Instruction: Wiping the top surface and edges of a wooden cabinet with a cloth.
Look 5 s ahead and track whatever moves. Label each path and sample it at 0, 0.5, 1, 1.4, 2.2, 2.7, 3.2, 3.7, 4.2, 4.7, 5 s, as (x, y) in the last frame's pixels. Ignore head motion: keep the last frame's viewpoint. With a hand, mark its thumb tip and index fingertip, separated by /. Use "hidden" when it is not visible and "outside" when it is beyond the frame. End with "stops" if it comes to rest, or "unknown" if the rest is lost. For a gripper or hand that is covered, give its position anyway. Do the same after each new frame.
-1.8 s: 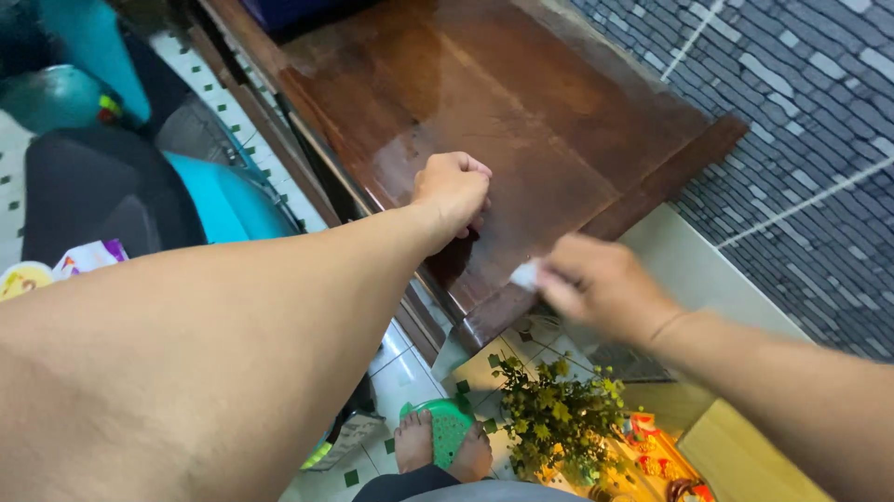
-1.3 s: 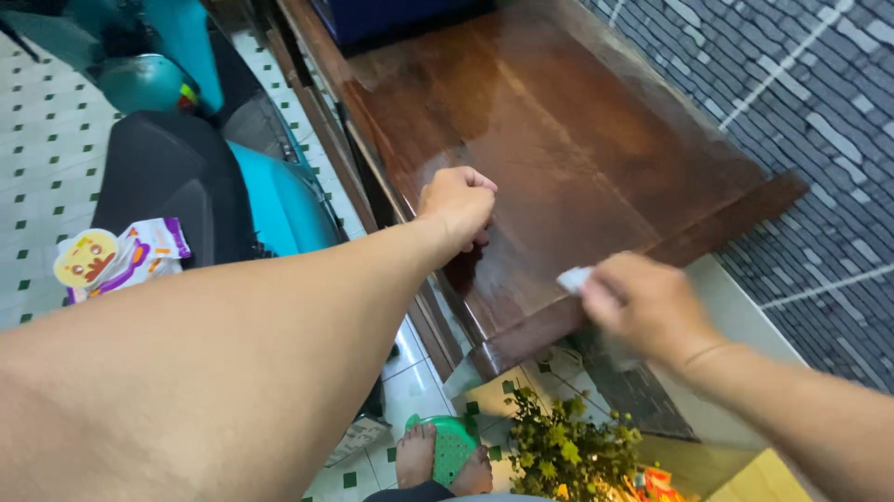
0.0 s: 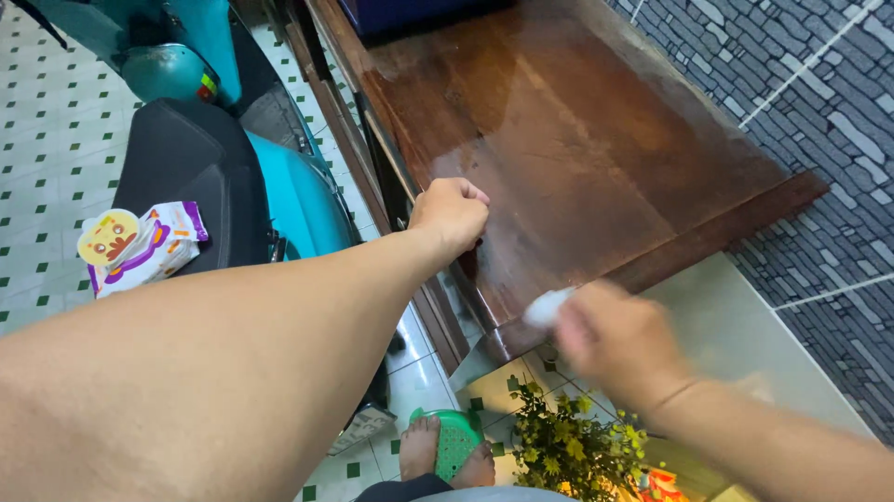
white wet wipe: (548, 308) (510, 347) (501, 333) (661, 248) (584, 313) (666, 260) (651, 296) (642, 282) (691, 264) (775, 224) (819, 211)
left hand: (472, 210)/(486, 206) (465, 220)/(471, 216) (492, 236)/(501, 222) (551, 232)/(556, 225) (652, 218)/(653, 215) (650, 259)/(642, 227) (656, 283)/(650, 262) (657, 275)/(652, 249) (693, 254)/(680, 240) (786, 216)/(760, 191) (827, 197)/(800, 174)
right hand: (572, 313)/(583, 312) (536, 346)/(548, 346) (529, 334)/(541, 329) (663, 258)/(671, 258) (615, 316)/(620, 310) (683, 250)/(685, 248) (701, 254)/(693, 253) (642, 299)/(651, 290) (695, 274)/(695, 274) (782, 230)/(782, 229) (823, 212)/(824, 209)

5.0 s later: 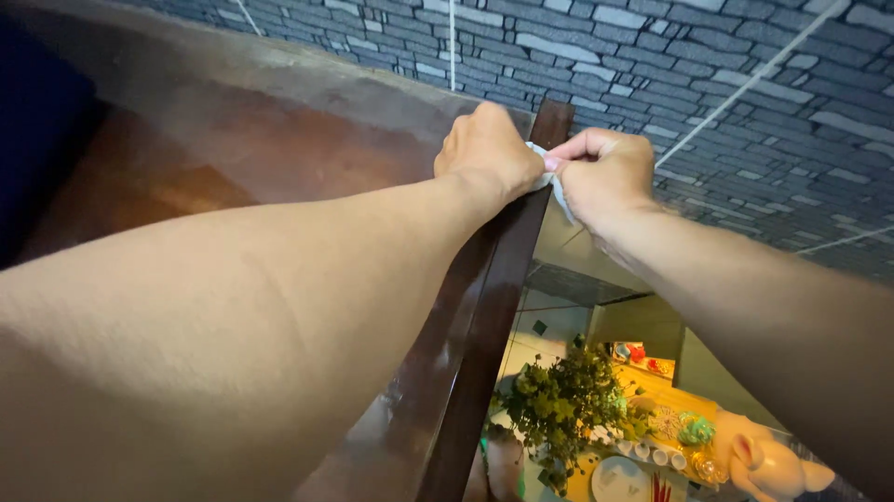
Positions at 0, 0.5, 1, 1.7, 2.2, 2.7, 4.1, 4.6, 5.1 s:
white wet wipe: (548, 170) (562, 143) (567, 143) (510, 302) (447, 460) outside (520, 217) (538, 190) (546, 173)
left hand: (541, 162)/(503, 142) (560, 128)/(518, 115) (561, 118)/(524, 106) (511, 306)/(469, 280) (460, 492)/(406, 457) outside (530, 217)/(480, 197) (543, 177)/(500, 161) (544, 155)/(510, 140)
right hand: (552, 162)/(550, 160) (569, 137)/(561, 132) (581, 130)/(569, 124) (522, 296)/(516, 296) (465, 452)/(466, 453) outside (535, 209)/(528, 207) (552, 182)/(543, 178) (564, 163)/(555, 162)

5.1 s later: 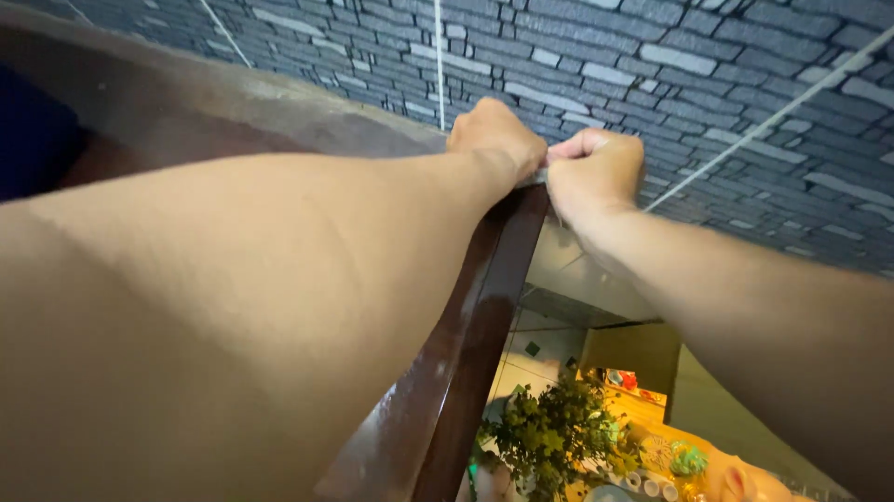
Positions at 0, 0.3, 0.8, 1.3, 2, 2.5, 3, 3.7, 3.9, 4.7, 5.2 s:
white wet wipe: (542, 173) (546, 161) (469, 356) outside outside outside (481, 284) (389, 347) (343, 488) outside (257, 351)
left hand: (540, 156)/(506, 140) (540, 157)/(502, 138) (474, 383)/(430, 344) outside outside outside outside (221, 456)/(221, 421) (212, 448)/(210, 418) (158, 480)/(163, 452) outside
right hand: (560, 163)/(551, 162) (547, 155)/(550, 160) (491, 354)/(492, 355) outside outside outside (484, 291)/(481, 268) (396, 352)/(404, 331) (353, 483)/(346, 463) outside (269, 361)/(264, 334)

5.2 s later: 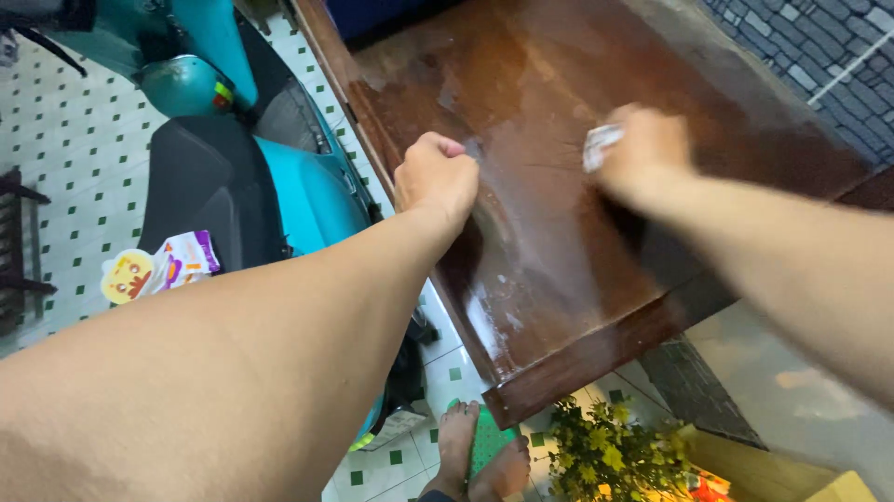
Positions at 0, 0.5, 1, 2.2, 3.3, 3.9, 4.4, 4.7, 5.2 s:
white wet wipe: (601, 146) (508, 273) (485, 274) (387, 401) (362, 169) (443, 428) (423, 346) (471, 437) (452, 396)
left hand: (459, 170)/(460, 155) (382, 192)/(387, 181) (373, 190)/(383, 183) (372, 401)/(384, 397) (349, 161)/(351, 151) (435, 420)/(437, 425) (419, 352)/(421, 349) (445, 421)/(464, 429) (432, 382)/(431, 386)
right hand: (606, 156)/(612, 140) (505, 289)/(502, 274) (489, 277)/(488, 264) (436, 454)/(419, 421) (381, 344)/(370, 339) (416, 412)/(407, 400) (450, 486)/(452, 465) (592, 450)/(577, 416) (582, 431)/(567, 402)

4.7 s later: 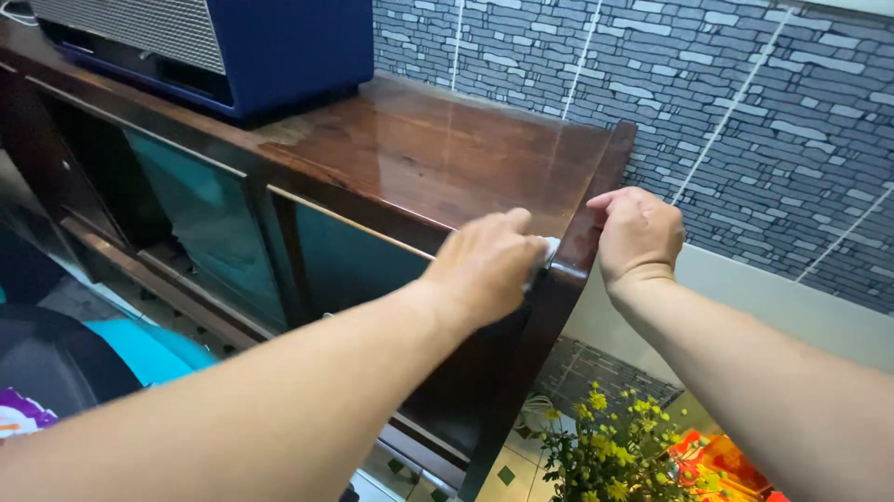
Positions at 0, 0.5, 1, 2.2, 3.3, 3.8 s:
white wet wipe: (543, 255) (508, 239) (438, 215) (379, 172) (517, 195) (364, 144)
left hand: (512, 272)/(534, 255) (482, 251)/(485, 247) (421, 227)/(428, 217) (365, 189)/(369, 186) (495, 203)/(492, 193) (372, 162)/(355, 149)
right hand: (617, 200)/(591, 204) (601, 204)/(578, 207) (484, 199)/(481, 204) (492, 122)/(485, 127) (585, 181)/(606, 178) (592, 182)/(611, 179)

